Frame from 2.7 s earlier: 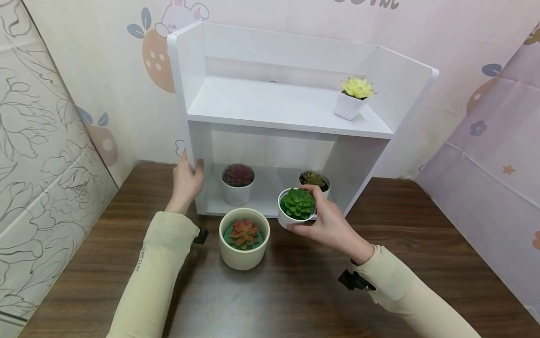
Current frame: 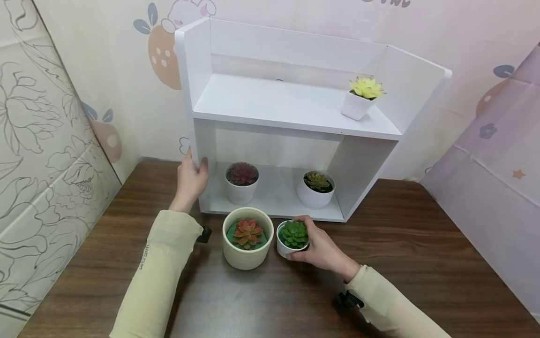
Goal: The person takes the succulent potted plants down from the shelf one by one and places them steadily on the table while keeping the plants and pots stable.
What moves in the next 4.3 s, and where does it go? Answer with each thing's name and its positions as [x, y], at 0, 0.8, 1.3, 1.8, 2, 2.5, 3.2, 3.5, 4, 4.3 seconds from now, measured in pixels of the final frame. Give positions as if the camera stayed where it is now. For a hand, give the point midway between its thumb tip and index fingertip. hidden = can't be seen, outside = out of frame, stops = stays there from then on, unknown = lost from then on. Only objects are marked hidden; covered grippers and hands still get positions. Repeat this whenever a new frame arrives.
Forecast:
right hand: [298, 239] [299, 236] [310, 224] [320, 206] [326, 198] [346, 175] [369, 145] [382, 128] [390, 108] [385, 105]

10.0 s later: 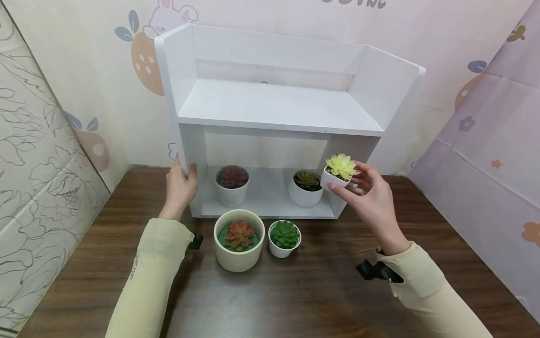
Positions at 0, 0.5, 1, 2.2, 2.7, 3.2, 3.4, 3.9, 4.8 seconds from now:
yellow-green succulent in square white pot: [338, 174] [336, 184] [335, 196] [325, 219] [321, 227] [320, 233] [320, 235] stops
right hand: [352, 174] [350, 185] [348, 196] [337, 221] [333, 228] [332, 234] [332, 236] stops

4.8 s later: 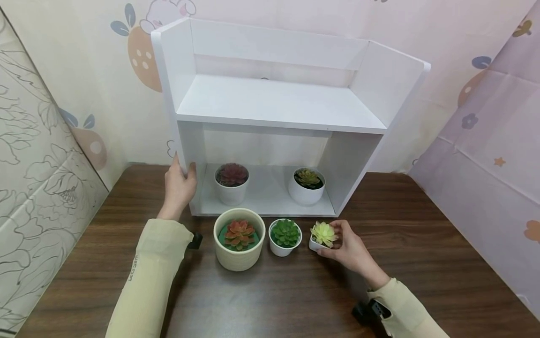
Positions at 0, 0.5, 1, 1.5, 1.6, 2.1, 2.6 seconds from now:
right hand: [334, 239] [331, 234] [325, 222] [306, 205] [301, 202] [284, 187] [267, 177]

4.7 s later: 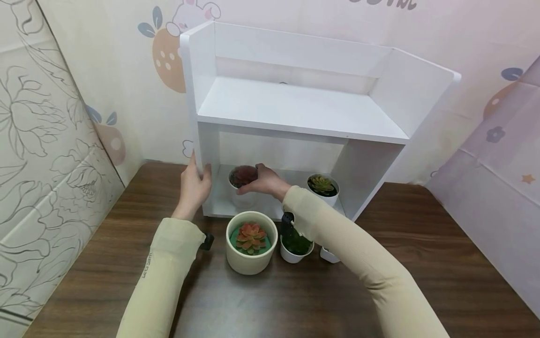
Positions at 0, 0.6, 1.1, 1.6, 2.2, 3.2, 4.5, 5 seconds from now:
purple-pink succulent in round white pot: [245, 183] [244, 183] [246, 181] [250, 177] [255, 178] [277, 183] [302, 228] [300, 252]
right hand: [254, 179] [253, 179] [255, 177] [259, 172] [260, 174] [285, 175] [308, 225] [306, 254]

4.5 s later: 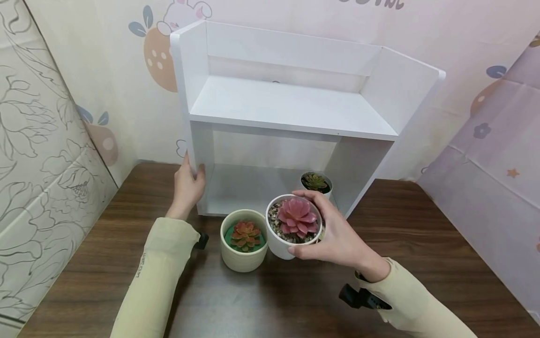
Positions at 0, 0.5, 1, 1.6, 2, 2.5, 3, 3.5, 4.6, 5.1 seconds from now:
purple-pink succulent in round white pot: [294, 224] [292, 248] [284, 268] [280, 272] stops
right hand: [300, 221] [298, 249] [290, 270] [288, 274] [286, 275] [287, 275] [288, 273] [290, 269] [325, 210] [335, 201]

